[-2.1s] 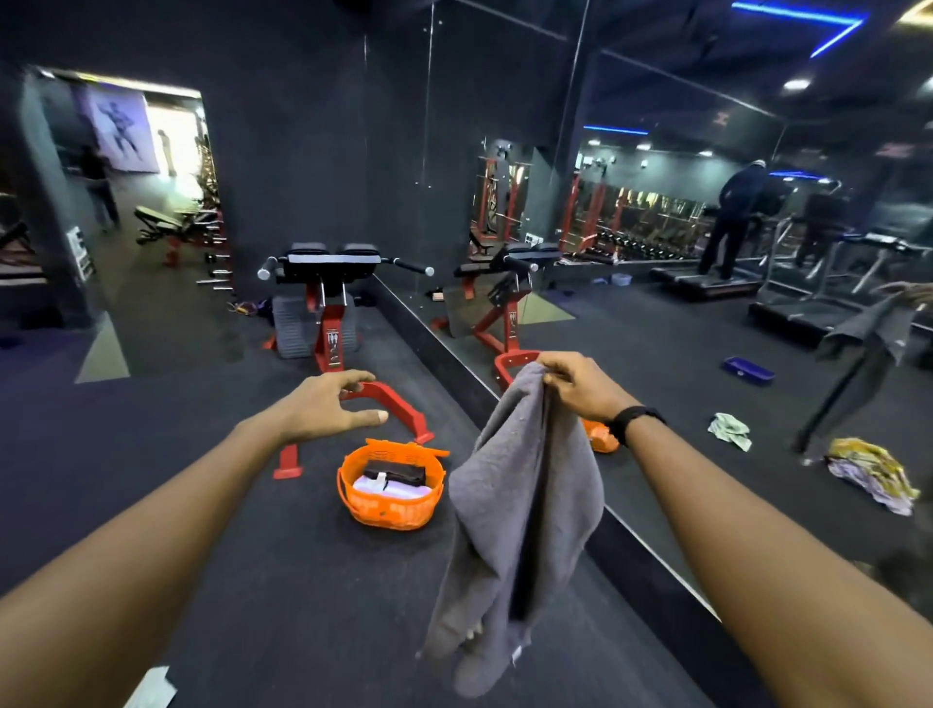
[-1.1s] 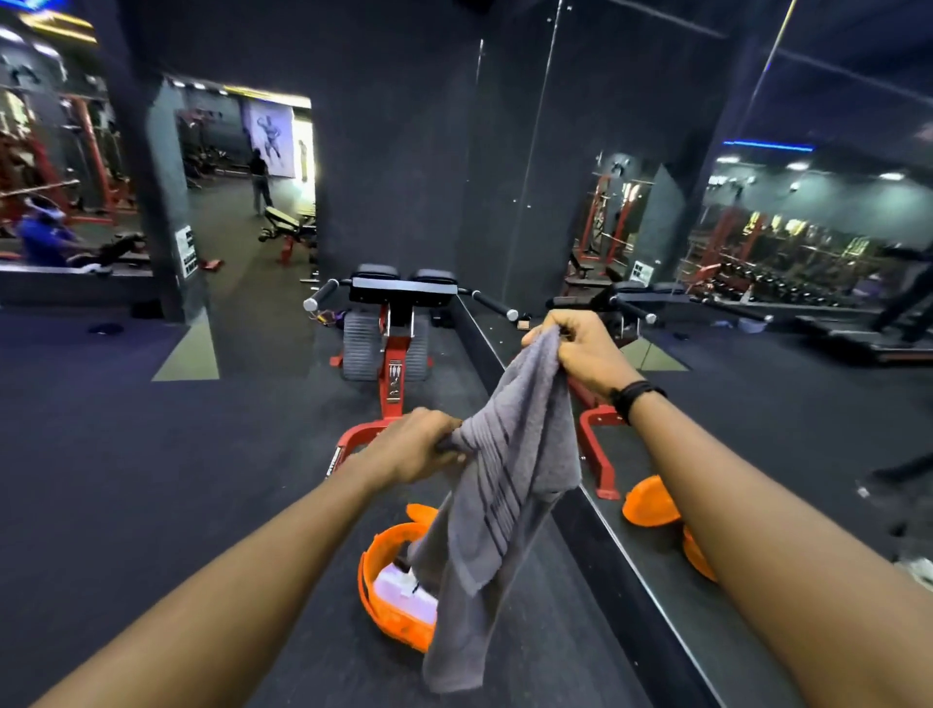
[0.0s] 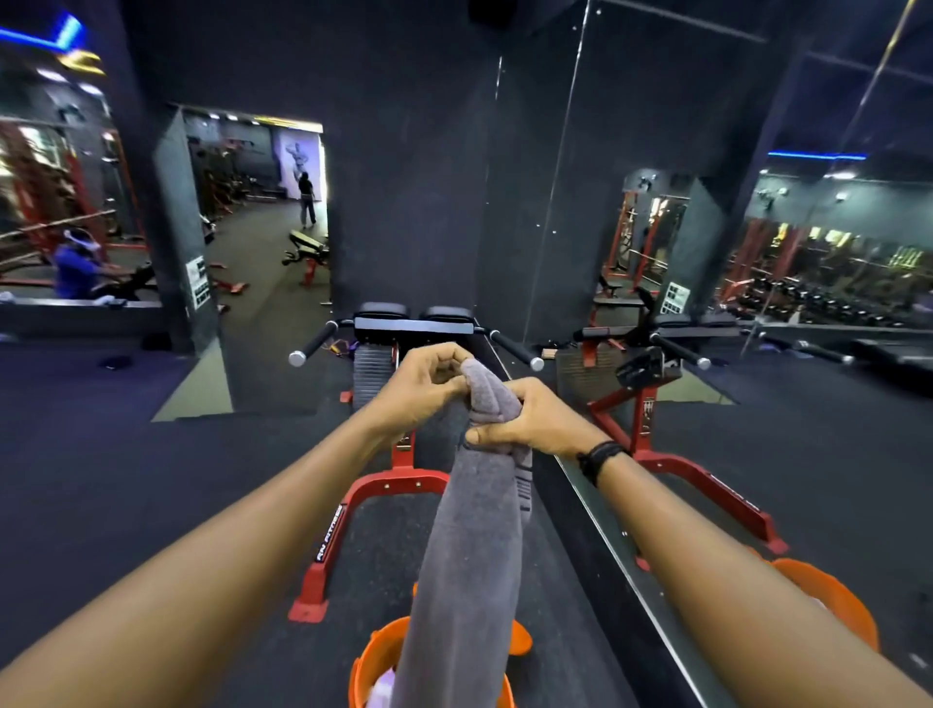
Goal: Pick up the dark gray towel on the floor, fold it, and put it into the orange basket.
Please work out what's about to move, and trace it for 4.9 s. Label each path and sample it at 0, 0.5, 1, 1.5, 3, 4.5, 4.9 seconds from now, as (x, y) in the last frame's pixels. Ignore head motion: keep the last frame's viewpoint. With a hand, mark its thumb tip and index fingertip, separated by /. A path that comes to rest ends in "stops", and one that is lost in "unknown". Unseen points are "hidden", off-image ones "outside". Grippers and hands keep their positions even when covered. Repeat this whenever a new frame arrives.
dark gray towel: (469, 555) (456, 491) (426, 494) (409, 511) (456, 521) (453, 512) (497, 446)
left hand: (474, 380)/(477, 373) (407, 335)/(417, 336) (432, 368)/(462, 368) (427, 371)/(428, 374) (471, 395)/(479, 393) (398, 380)/(397, 383) (448, 385)/(440, 385)
right hand: (472, 437)/(479, 425) (554, 476)/(568, 468) (454, 418)/(465, 403) (453, 405)/(456, 375) (470, 416)/(487, 419) (538, 420)/(546, 387) (545, 396)/(537, 378)

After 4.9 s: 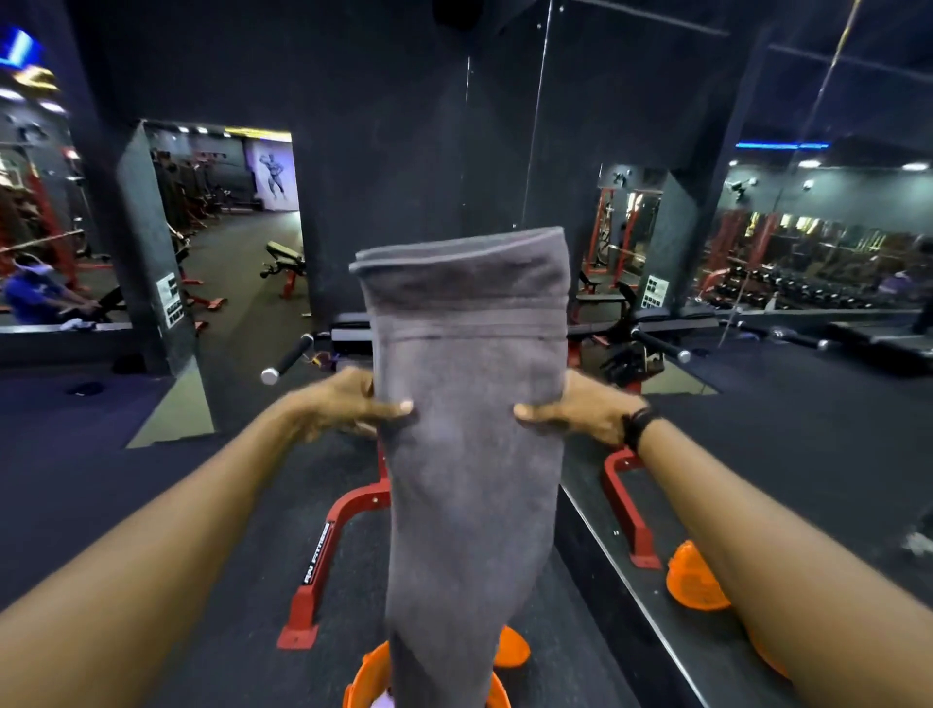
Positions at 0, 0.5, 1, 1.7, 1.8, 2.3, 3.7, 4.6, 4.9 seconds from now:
dark gray towel: (469, 460) (474, 503) (462, 503) (460, 535) (460, 516) (470, 486) (462, 504) (451, 490) (459, 440)
left hand: (414, 399)/(406, 399) (421, 372)/(412, 384) (404, 371)/(404, 379) (398, 380)/(401, 392) (398, 367)/(405, 371) (411, 385)/(408, 378) (423, 383)/(392, 384) (407, 444)/(405, 408) (405, 418)/(395, 388)
right hand: (517, 404)/(510, 385) (550, 378)/(533, 381) (546, 383)/(528, 381) (536, 402)/(530, 401) (545, 382)/(537, 380) (544, 391)/(536, 384) (555, 379)/(565, 385) (529, 447)/(529, 428) (530, 430)/(524, 409)

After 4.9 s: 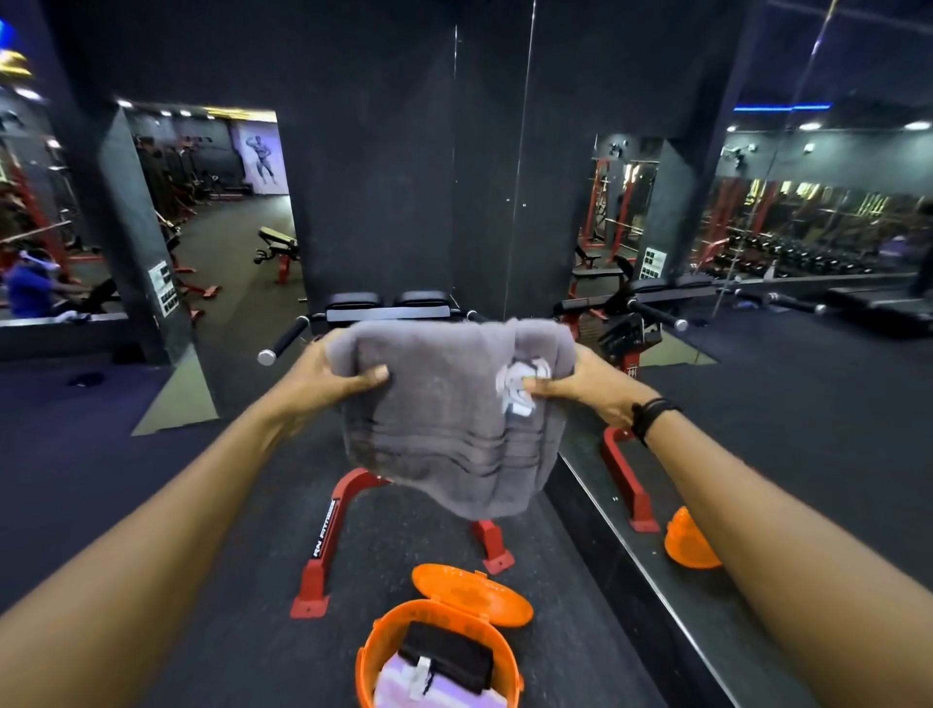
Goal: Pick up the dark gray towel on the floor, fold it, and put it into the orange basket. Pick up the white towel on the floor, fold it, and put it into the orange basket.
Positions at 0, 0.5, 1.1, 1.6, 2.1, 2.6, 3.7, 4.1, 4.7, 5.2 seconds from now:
dark gray towel: (452, 412) (464, 479) (474, 465) (525, 468) (517, 545) (473, 605) (428, 644) (426, 699) (432, 698) (413, 649)
left hand: (397, 391)/(386, 363) (397, 433)/(356, 413) (396, 435)/(398, 429) (390, 440)/(382, 437) (382, 546)/(378, 536) (373, 569)/(370, 566) (404, 626)/(406, 616) outside/(433, 661) outside/(433, 656) unknown
right hand: (522, 399)/(516, 380) (520, 439)/(535, 412) (533, 441)/(516, 420) (517, 429)/(510, 415) (520, 520)/(534, 516) (478, 601)/(492, 597) (464, 644)/(473, 631) outside/(446, 674) outside/(451, 666) (461, 528)/(472, 513)

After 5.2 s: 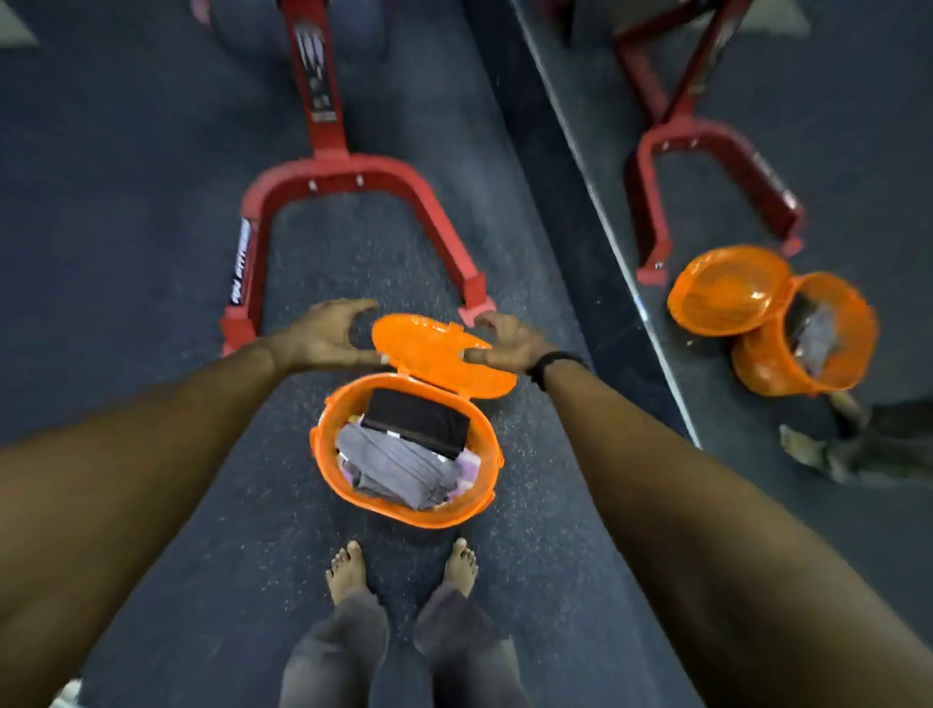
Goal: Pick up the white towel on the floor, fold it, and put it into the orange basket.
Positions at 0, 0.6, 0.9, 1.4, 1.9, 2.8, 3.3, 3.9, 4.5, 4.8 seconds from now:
white towel: (67, 696) (67, 696) (67, 696) (67, 696) (67, 696) (67, 696) (67, 696) (23, 707) outside hidden
right hand: (461, 352)/(478, 313) outside unknown

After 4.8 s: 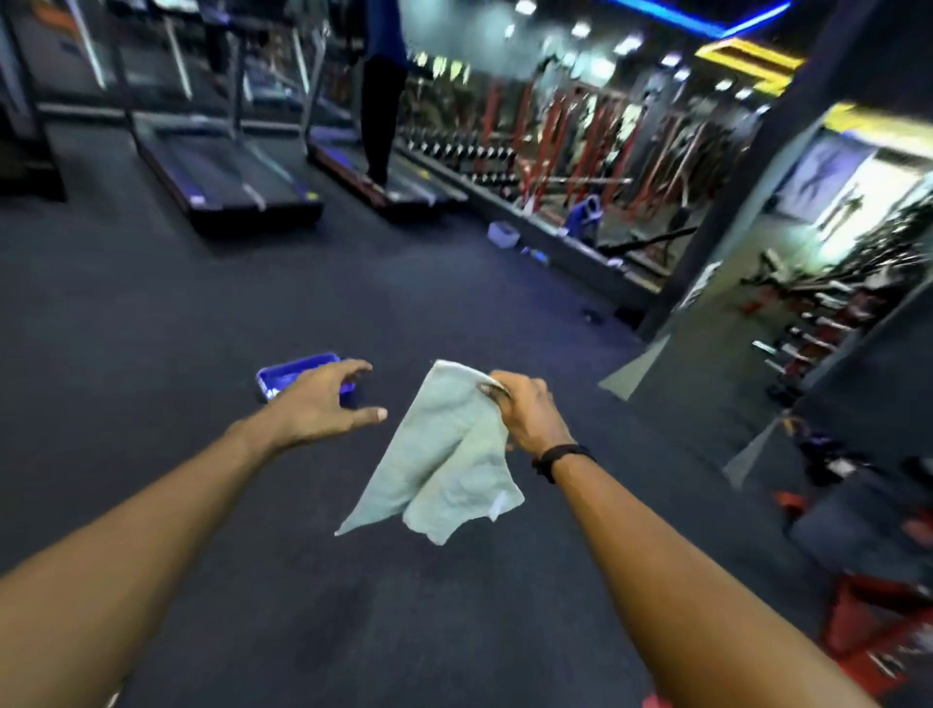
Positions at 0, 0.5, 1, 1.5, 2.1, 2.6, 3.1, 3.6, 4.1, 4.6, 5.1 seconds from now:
white towel: (449, 455) (643, 577) outside hidden hidden hidden hidden hidden hidden hidden hidden
left hand: (390, 412)/(375, 362) (587, 463)/(594, 372) outside unknown
right hand: (494, 381)/(510, 402) (832, 487)/(832, 525) unknown

